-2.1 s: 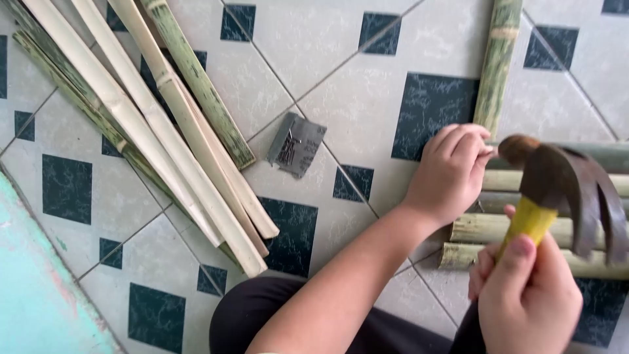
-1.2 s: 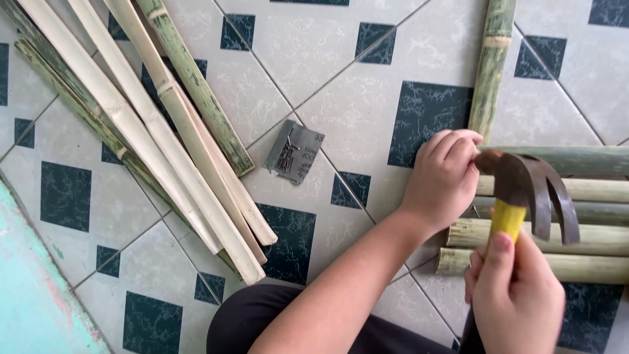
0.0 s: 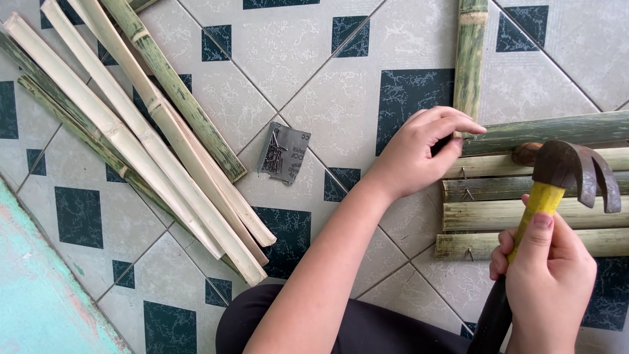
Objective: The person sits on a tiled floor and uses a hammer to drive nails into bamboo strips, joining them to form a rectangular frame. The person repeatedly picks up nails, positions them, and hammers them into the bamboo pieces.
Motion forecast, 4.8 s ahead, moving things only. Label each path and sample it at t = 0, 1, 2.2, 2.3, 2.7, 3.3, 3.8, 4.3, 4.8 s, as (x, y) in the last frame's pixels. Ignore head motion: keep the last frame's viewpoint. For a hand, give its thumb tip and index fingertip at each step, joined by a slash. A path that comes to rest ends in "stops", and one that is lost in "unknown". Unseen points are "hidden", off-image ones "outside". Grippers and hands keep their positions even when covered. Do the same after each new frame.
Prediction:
claw hammer with yellow and black handle: (544, 200) (535, 198) (502, 203) (504, 201) (586, 221) (569, 212) (584, 222) (497, 196) (540, 225)
small metal nail: (466, 137) (466, 137) (454, 157) (454, 157) hidden hidden hidden hidden hidden
left hand: (458, 141)/(482, 134) (472, 143)/(472, 137) (360, 279)/(362, 285) (356, 283)/(367, 279) (378, 252)/(386, 252) (377, 248)/(386, 249) (379, 244)/(384, 249) (381, 250)/(385, 251) (393, 173)/(398, 160)
right hand: (546, 210)/(513, 202) (535, 208)/(506, 200) (491, 216)/(483, 252) (494, 218)/(483, 251) (570, 243)/(538, 235) (545, 230)/(530, 274) (551, 239)/(563, 266) (481, 214)/(504, 246) (518, 243)/(536, 280)

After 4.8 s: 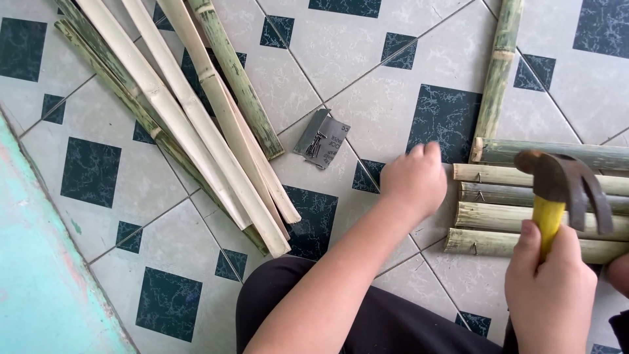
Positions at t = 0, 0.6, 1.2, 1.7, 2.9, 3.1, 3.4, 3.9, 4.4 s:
claw hammer with yellow and black handle: (548, 215) (587, 231) (560, 222) (556, 220) (583, 213) (596, 223) (550, 210) (525, 196) (564, 200)
small metal nail: hidden hidden (489, 148) (501, 144) hidden hidden hidden hidden hidden
left hand: (432, 164)/(433, 156) (476, 157)/(484, 139) (482, 148)/(484, 146) (489, 147)/(490, 149) (455, 141)/(471, 132) (454, 141)/(474, 132) (465, 150)/(494, 137) (437, 137)/(461, 121) (434, 137)/(458, 124)
right hand: (531, 229)/(541, 259) (572, 232)/(555, 253) (546, 226)/(529, 238) (544, 224)/(526, 236) (565, 227)/(552, 228) (581, 232)/(561, 230) (531, 219)/(528, 237) (505, 209)/(523, 233) (541, 213)/(536, 230)

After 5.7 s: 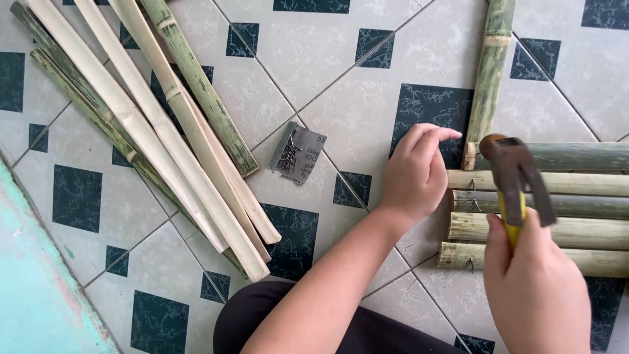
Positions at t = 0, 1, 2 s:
claw hammer with yellow and black handle: (512, 211) (532, 214) (600, 230)
small metal nail: hidden (488, 152) (564, 57)
left hand: (430, 150)/(457, 137) (476, 156)/(486, 149) (450, 147)/(463, 135)
right hand: (492, 227)/(513, 233) (511, 228)/(531, 251) (574, 248)/(568, 246)

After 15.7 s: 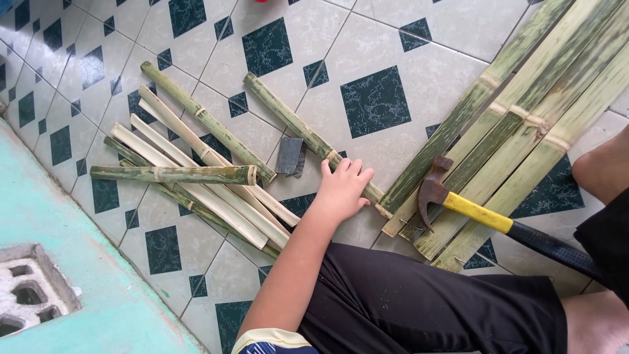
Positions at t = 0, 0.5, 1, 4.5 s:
green bamboo crosspiece: (313, 141) (311, 149) (309, 150) (342, 148)
left hand: (368, 203)/(368, 178) (362, 204)/(368, 183) (379, 229)/(379, 191) (434, 190)/(425, 165)

